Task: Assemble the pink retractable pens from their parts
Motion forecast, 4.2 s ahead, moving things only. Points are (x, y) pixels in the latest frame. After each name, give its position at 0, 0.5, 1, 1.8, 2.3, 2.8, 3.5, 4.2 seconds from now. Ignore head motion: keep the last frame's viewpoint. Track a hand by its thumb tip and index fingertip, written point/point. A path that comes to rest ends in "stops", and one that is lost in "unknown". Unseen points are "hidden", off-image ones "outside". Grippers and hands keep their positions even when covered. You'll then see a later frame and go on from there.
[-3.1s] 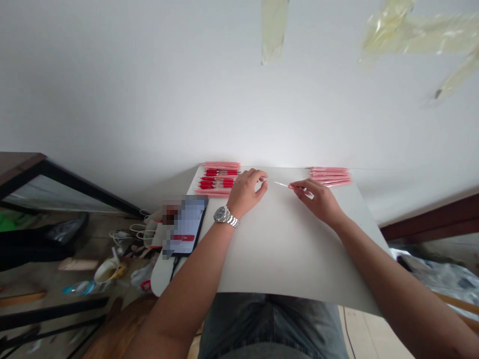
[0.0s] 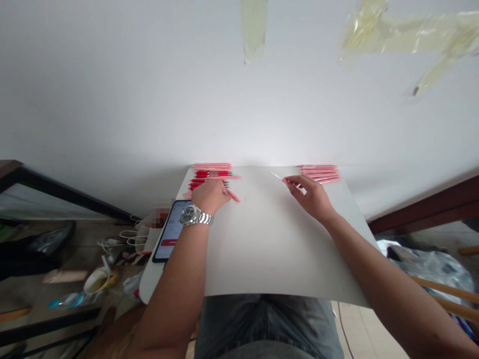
left hand: (228, 196)/(227, 198) (231, 194)/(229, 196) (245, 189)/(242, 185) (259, 184)/(256, 178) (258, 176)/(255, 175) (259, 177)/(258, 175) (265, 181)/(264, 179) (267, 184)/(266, 182)

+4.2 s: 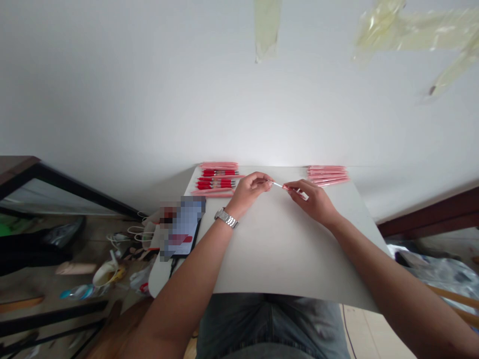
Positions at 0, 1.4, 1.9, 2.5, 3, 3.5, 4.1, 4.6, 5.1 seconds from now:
pink pen lower barrel: hidden hidden (244, 197) (253, 188) (266, 183) (264, 184) (261, 182) (258, 179) (257, 175)
left hand: (273, 184)/(272, 182) (244, 196)/(248, 191) (243, 199)/(243, 198) (251, 192)/(255, 190) (271, 185)/(272, 184) (274, 182)/(271, 183) (269, 182)/(266, 181) (263, 176)/(260, 180) (261, 175)/(261, 173)

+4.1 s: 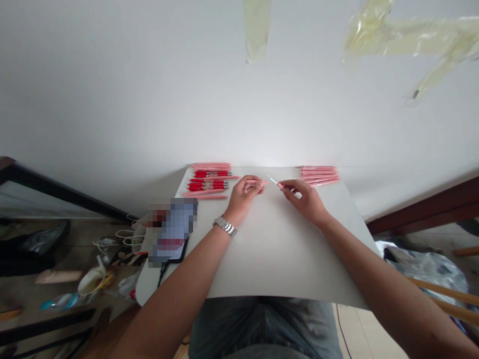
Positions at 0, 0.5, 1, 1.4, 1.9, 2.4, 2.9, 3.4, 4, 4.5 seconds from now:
left hand: (263, 183)/(260, 182) (256, 178)/(253, 181) (254, 176)/(254, 174) (256, 177)/(254, 174) (259, 179)/(257, 177) (263, 181)/(261, 182) (269, 185)/(266, 185) (270, 186)/(267, 187) stops

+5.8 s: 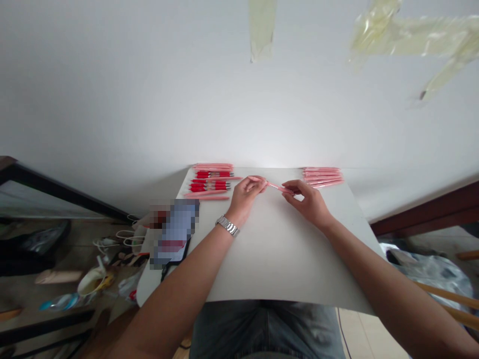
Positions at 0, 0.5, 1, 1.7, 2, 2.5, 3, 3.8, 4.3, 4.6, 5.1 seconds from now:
right hand: (285, 194)/(284, 187) (287, 191)/(285, 189) (283, 195)/(285, 188) (287, 191)/(286, 195) (283, 195)/(285, 187) (286, 191)/(286, 195) (284, 195)/(286, 188) (286, 191)/(286, 193) (287, 191)/(288, 193) (289, 189)/(287, 199) (285, 194)/(287, 191)

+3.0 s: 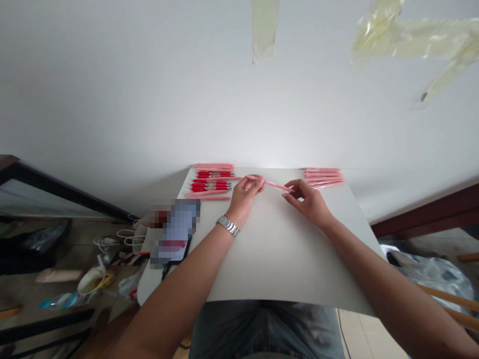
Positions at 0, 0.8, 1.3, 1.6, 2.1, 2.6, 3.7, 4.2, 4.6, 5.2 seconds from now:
right hand: (285, 196)/(287, 189) (287, 192)/(286, 194) (287, 191)/(288, 194) (290, 189)/(288, 200) (285, 194)/(288, 192) (288, 190)/(288, 200) (285, 193)/(284, 191) (286, 194)/(286, 190) (287, 191)/(285, 195) (285, 194)/(288, 191)

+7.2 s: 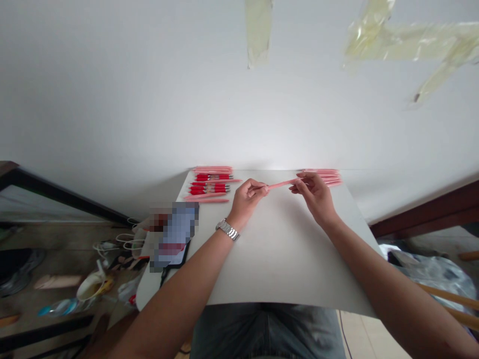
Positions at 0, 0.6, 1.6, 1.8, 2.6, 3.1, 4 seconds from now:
pink pen upper barrel with white refill: (290, 182) (290, 193) (285, 191) stops
pink pen lower barrel: (272, 186) (279, 210) (282, 217) stops
left hand: (268, 189)/(265, 188) (281, 200)/(282, 196) (287, 209)/(285, 207) (287, 209)/(285, 207) (287, 206)/(283, 205) stops
right hand: (298, 182)/(298, 177) (299, 182)/(306, 178) (285, 193)/(286, 180) (286, 193)/(286, 181) (285, 194)/(285, 179) stops

